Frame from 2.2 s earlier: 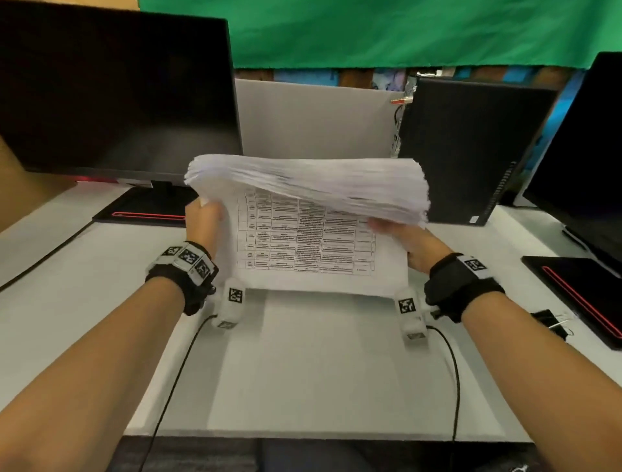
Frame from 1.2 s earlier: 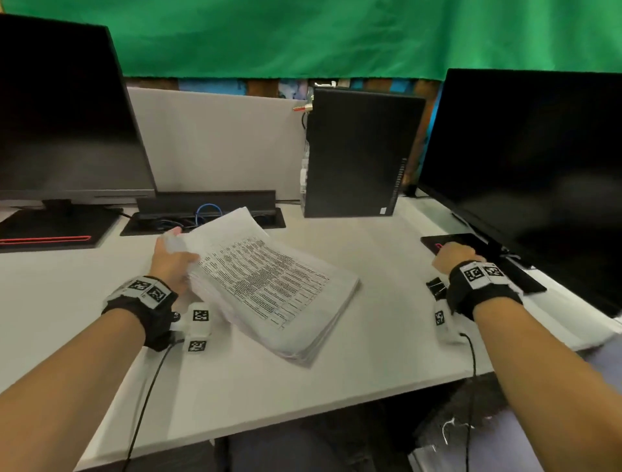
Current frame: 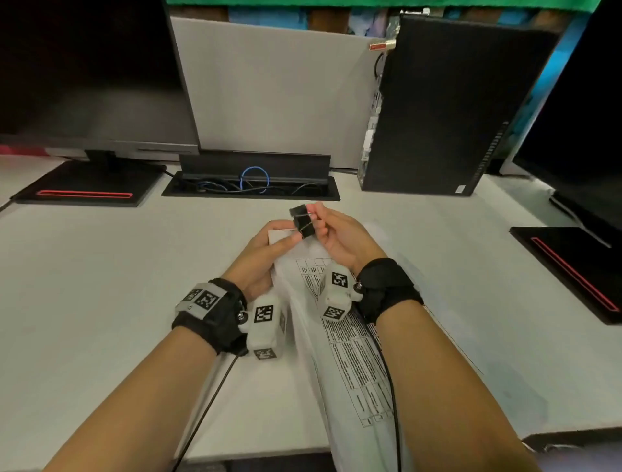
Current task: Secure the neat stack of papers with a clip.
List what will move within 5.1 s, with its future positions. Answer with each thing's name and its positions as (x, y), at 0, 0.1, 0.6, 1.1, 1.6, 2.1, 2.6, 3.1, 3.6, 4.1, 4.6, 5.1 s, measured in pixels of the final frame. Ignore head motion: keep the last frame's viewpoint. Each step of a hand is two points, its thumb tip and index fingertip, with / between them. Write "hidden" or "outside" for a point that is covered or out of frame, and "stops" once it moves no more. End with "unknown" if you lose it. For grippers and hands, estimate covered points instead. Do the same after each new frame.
thick stack of printed papers: (355, 355) (356, 359) (362, 347) (357, 332) (399, 283) (398, 265) (381, 236) (352, 212) (308, 207) (309, 170) (323, 187) (304, 201)
black binder clip: (303, 221) (294, 231) (303, 234) (360, 204) hidden hidden hidden hidden outside outside hidden (364, 276)
left hand: (298, 235)/(296, 230) (295, 225)/(294, 233) (305, 230)/(296, 241) (300, 221)/(299, 220) (348, 114)/(364, 115) (348, 61)/(394, 67) (335, 7)/(380, 48) outside (248, 104)/(248, 87) (253, 98)/(259, 58) (305, 84)/(309, 53) (249, 119)/(247, 89)
right hand: (319, 206)/(307, 208) (307, 210)/(295, 215) (314, 199)/(308, 218) (384, 174)/(382, 189) outside/(514, 19) outside outside outside (370, 181)/(365, 166) (391, 130)/(401, 95) outside (374, 223)/(378, 245)

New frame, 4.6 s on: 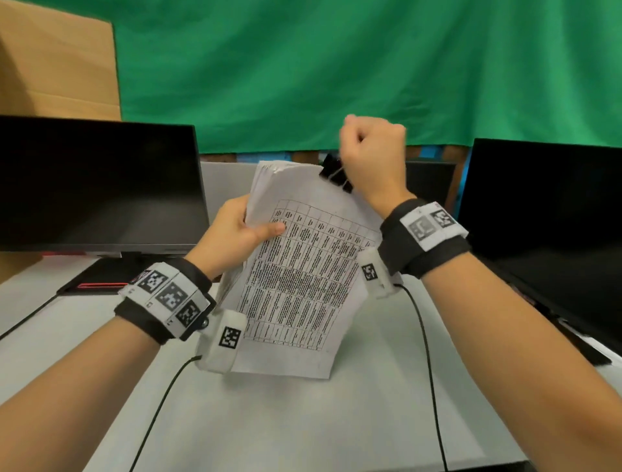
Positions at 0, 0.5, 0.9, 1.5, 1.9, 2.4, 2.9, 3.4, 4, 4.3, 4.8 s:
thick stack of printed papers: (296, 277) (287, 286) (280, 271) (256, 285) (260, 284) (259, 287) (255, 292) (254, 294) (254, 286) (250, 280) (263, 264)
black binder clip: (336, 172) (328, 334) stops
left hand: (284, 224)/(286, 208) (252, 239)/(252, 222) (239, 216)/(237, 195) (193, 220)/(196, 216) (240, 251)/(230, 237) (215, 241)/(224, 219) (203, 242)/(215, 214) (210, 234)/(229, 201) (217, 222)/(215, 200) (210, 208)/(205, 183) (226, 278)/(227, 263)
right hand: (354, 113)/(362, 149) (342, 298)/(349, 316) (306, 244)/(307, 229) (300, 246)/(293, 241) (285, 248)/(296, 245) (297, 246)/(296, 233) (299, 227)/(287, 212) (301, 231)/(290, 211) (323, 321)/(332, 309) (302, 299)/(308, 261) (299, 228)/(296, 222)

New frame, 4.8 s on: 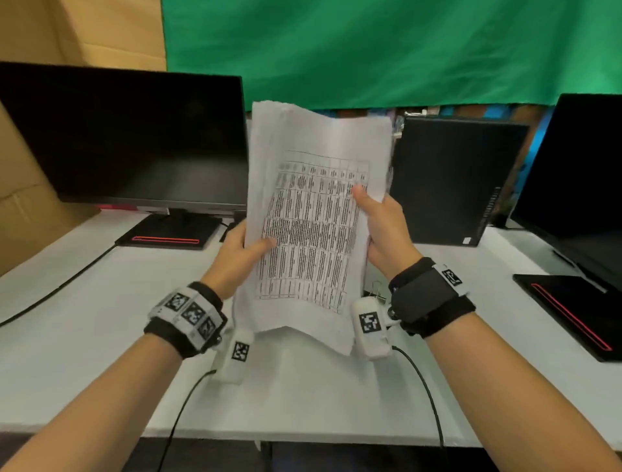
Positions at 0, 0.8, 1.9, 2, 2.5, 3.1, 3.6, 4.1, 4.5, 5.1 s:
thick stack of printed papers: (311, 226) (311, 269) (289, 307) (295, 312) (284, 358) (350, 369) (343, 365) stops
black binder clip: (373, 296) (373, 296) (373, 296) (373, 296) (373, 296) (324, 214) (326, 253) (309, 263) (312, 263) (351, 266)
left hand: (274, 237)/(274, 223) (276, 261)/(279, 258) (287, 278)/(254, 215) (311, 283)/(301, 218) (294, 281)/(288, 278) (310, 298)/(299, 302) (301, 269)/(304, 269) (311, 267)/(311, 270) (316, 271)/(314, 273) (305, 279)/(302, 274)
right hand: (351, 190)/(347, 184) (342, 248)/(344, 242) (326, 310)/(316, 286) (332, 306)/(318, 285) (370, 282)/(382, 281) (332, 217)/(326, 217) (335, 248)/(330, 252) (315, 233)/(313, 253) (319, 234)/(318, 250) (361, 250)/(357, 260)

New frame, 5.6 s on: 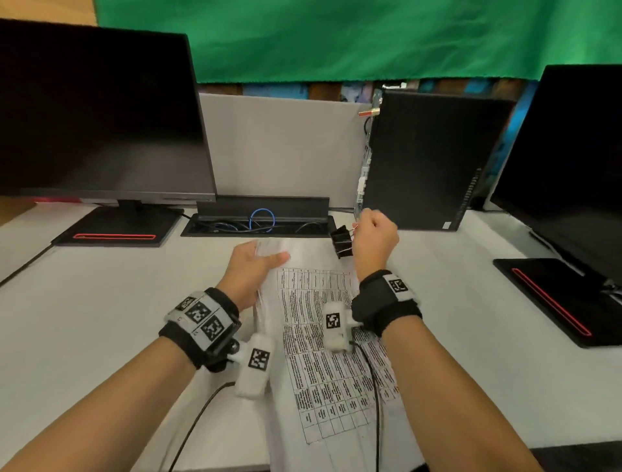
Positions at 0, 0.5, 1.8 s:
thick stack of printed papers: (330, 355) (352, 303) (302, 301)
black binder clip: (342, 241) (397, 138) (294, 246)
left hand: (287, 257)/(287, 248) (333, 184)/(359, 152) (249, 301)/(246, 285)
right hand: (366, 213)/(359, 227) (432, 58)/(432, 124) (340, 306)/(348, 311)

